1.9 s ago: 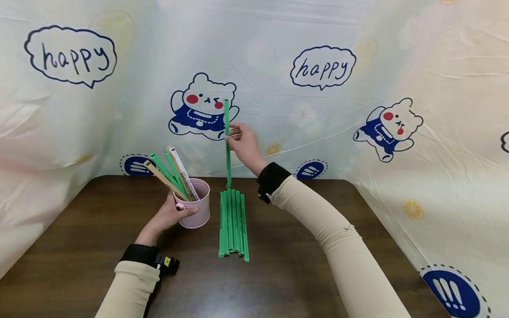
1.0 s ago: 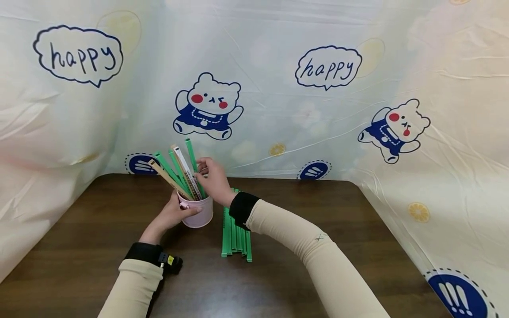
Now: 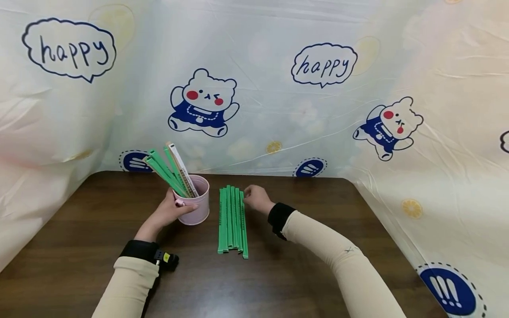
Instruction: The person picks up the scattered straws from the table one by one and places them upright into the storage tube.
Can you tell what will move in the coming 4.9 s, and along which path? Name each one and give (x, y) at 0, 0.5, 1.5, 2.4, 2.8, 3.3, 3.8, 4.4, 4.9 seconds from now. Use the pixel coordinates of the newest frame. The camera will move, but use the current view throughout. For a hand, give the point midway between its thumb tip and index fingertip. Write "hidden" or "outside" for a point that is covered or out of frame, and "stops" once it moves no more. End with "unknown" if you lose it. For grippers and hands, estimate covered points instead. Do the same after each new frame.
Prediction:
green wrapped straw: (243, 224) (245, 224) (255, 214) (251, 157) (224, 136) (194, 155) (176, 173) stops
right hand: (234, 194) (234, 206) (241, 192) (243, 139) (216, 119) (186, 142) (179, 164) (229, 178) (230, 201)

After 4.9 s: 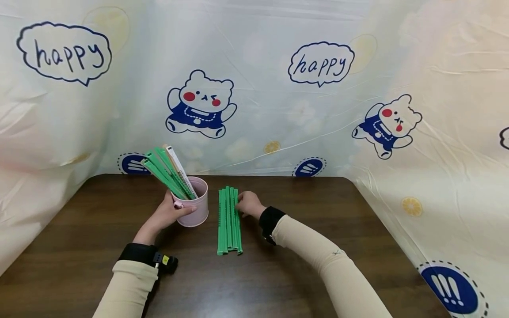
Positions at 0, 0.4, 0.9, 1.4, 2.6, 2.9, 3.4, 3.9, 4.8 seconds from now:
green wrapped straw: (238, 222) (239, 222) (248, 222) (259, 197) (202, 155) (197, 164) (186, 167) stops
right hand: (229, 202) (229, 205) (236, 209) (247, 182) (190, 150) (187, 166) (217, 170) (226, 207) (233, 205)

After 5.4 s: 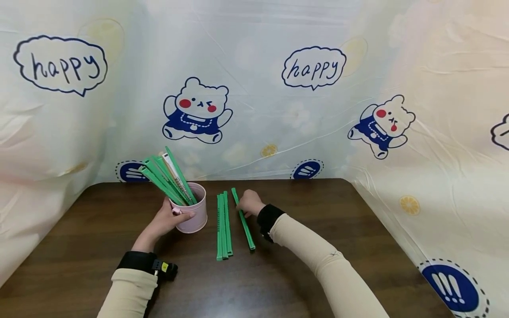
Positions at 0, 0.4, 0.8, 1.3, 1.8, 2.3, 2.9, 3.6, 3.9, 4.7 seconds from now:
green wrapped straw: (243, 219) (240, 187) (221, 143) (182, 162) (174, 180) (175, 180) (175, 180) hidden hidden hidden
green wrapped straw: (228, 223) (228, 223) (228, 223) (228, 223) (228, 223) (228, 223) (227, 222) (233, 223) (246, 218) (230, 153)
right hand: (233, 207) (229, 173) (212, 137) (175, 156) (170, 179) (200, 174) (220, 205) (225, 210) (236, 208) (219, 143)

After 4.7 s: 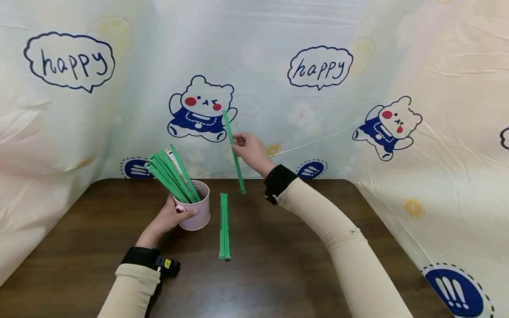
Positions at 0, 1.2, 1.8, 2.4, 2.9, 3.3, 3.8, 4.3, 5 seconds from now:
green wrapped straw: (235, 152) (186, 174) (186, 173) (186, 173) (186, 173) (186, 173) (186, 173) (186, 173) hidden
green wrapped straw: (227, 227) (227, 227) (227, 227) (229, 223) (235, 224) (246, 211) (246, 164) (216, 139) (179, 175)
right hand: (224, 142) (182, 174) (215, 187) (223, 208) (226, 209) (234, 193) (238, 147) (208, 124) (170, 173)

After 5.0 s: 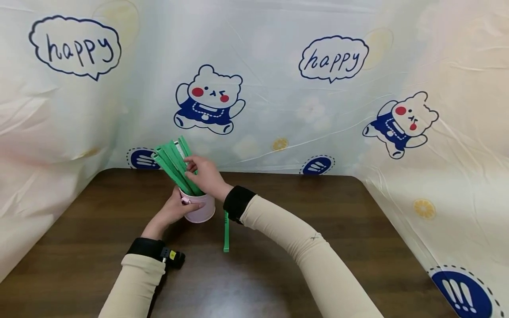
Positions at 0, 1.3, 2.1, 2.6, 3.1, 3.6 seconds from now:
green wrapped straw: (227, 228) (229, 219) (255, 189) (237, 140) (186, 156) (191, 165)
right hand: (176, 166) (222, 204) (243, 171) (227, 126) (178, 149) (188, 164)

